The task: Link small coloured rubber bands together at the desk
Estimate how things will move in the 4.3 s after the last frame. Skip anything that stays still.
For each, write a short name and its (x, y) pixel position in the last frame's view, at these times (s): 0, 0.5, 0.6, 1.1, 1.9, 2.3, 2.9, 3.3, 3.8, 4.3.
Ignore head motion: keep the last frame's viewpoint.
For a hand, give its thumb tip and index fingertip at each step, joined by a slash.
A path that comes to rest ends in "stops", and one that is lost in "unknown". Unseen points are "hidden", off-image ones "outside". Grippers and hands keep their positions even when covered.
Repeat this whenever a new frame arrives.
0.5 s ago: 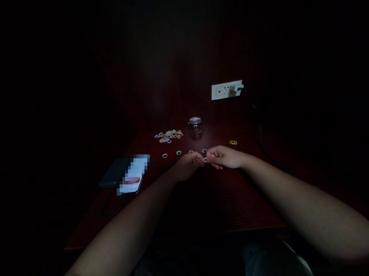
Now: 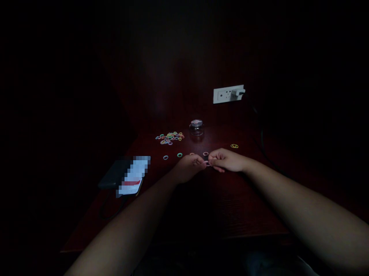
right hand: (208, 163)/(214, 167) (208, 162)/(212, 164) (207, 164)/(209, 165) (207, 164)/(210, 167) (206, 165)/(213, 168) (211, 169)/(215, 169) stops

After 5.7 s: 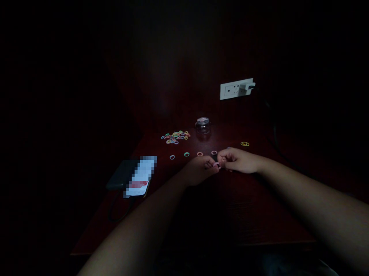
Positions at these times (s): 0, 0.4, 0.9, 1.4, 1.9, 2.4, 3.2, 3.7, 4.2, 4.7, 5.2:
left hand: (220, 169)/(216, 169) (219, 170)/(216, 170) (217, 167)/(217, 166) (216, 166)/(216, 165) (217, 166)/(216, 165) (217, 165)/(215, 165) (216, 163)/(214, 164) (216, 164)/(215, 166) (216, 165)/(215, 166) (218, 167)/(216, 169) (219, 168)/(217, 169)

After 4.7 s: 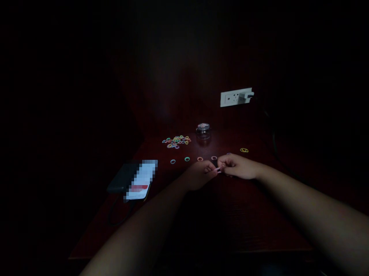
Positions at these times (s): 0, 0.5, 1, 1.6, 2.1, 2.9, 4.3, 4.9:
left hand: (218, 173)/(216, 175) (218, 174)/(217, 175) (218, 170)/(216, 170) (217, 171)/(214, 168) (218, 172)/(214, 168) (217, 170)/(217, 169) (218, 172)/(215, 169) (214, 165)/(215, 167)
right hand: (222, 171)/(224, 172) (222, 171)/(225, 172) (218, 170)/(225, 172) (218, 168)/(220, 169) stops

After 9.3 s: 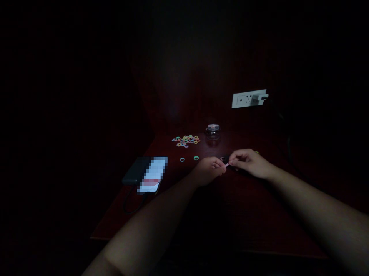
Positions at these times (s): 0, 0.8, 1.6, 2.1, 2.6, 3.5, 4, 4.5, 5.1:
left hand: (226, 169)/(225, 169) (226, 168)/(224, 167) (227, 168)/(225, 165) (227, 168)/(224, 164) (222, 164)/(222, 161) (224, 166)/(224, 167) stops
right hand: (228, 163)/(230, 166) (226, 169)/(228, 169) (227, 164)/(228, 167) (226, 167)/(227, 170) (228, 171)/(230, 174) (228, 170)/(231, 173) (230, 171)/(230, 173) (229, 170)/(230, 172) (229, 167)/(231, 169)

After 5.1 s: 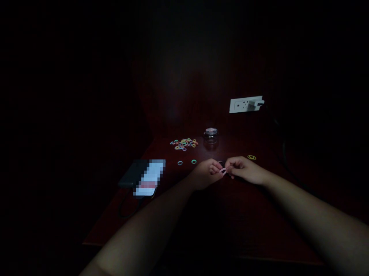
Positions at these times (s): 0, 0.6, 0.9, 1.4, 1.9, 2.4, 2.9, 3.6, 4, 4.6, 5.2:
pink rubber band: (223, 171) (223, 170) (225, 160) (220, 160) (220, 163) (220, 163) (220, 163) (220, 163) (220, 163) (220, 163) hidden
yellow-orange rubber band: hidden hidden hidden hidden hidden hidden hidden hidden hidden (199, 142) (219, 165)
left hand: (225, 176)/(222, 171) (224, 176)/(221, 167) (217, 166)/(217, 164) (215, 164)/(217, 163) (214, 159)/(216, 161) (200, 150)/(203, 153) (175, 143)/(180, 143) (192, 149)/(194, 148) (195, 149)/(196, 148) (200, 143)/(195, 140) (219, 168)/(216, 165)
right hand: (226, 171)/(228, 174) (224, 169)/(226, 172) (227, 159)/(228, 164) (223, 160)/(224, 165) (224, 161)/(226, 165) (224, 165)/(217, 162) (225, 167)/(219, 166) (250, 147)/(242, 140) (264, 142)/(259, 131) (276, 139)/(271, 135) (222, 169)/(221, 170)

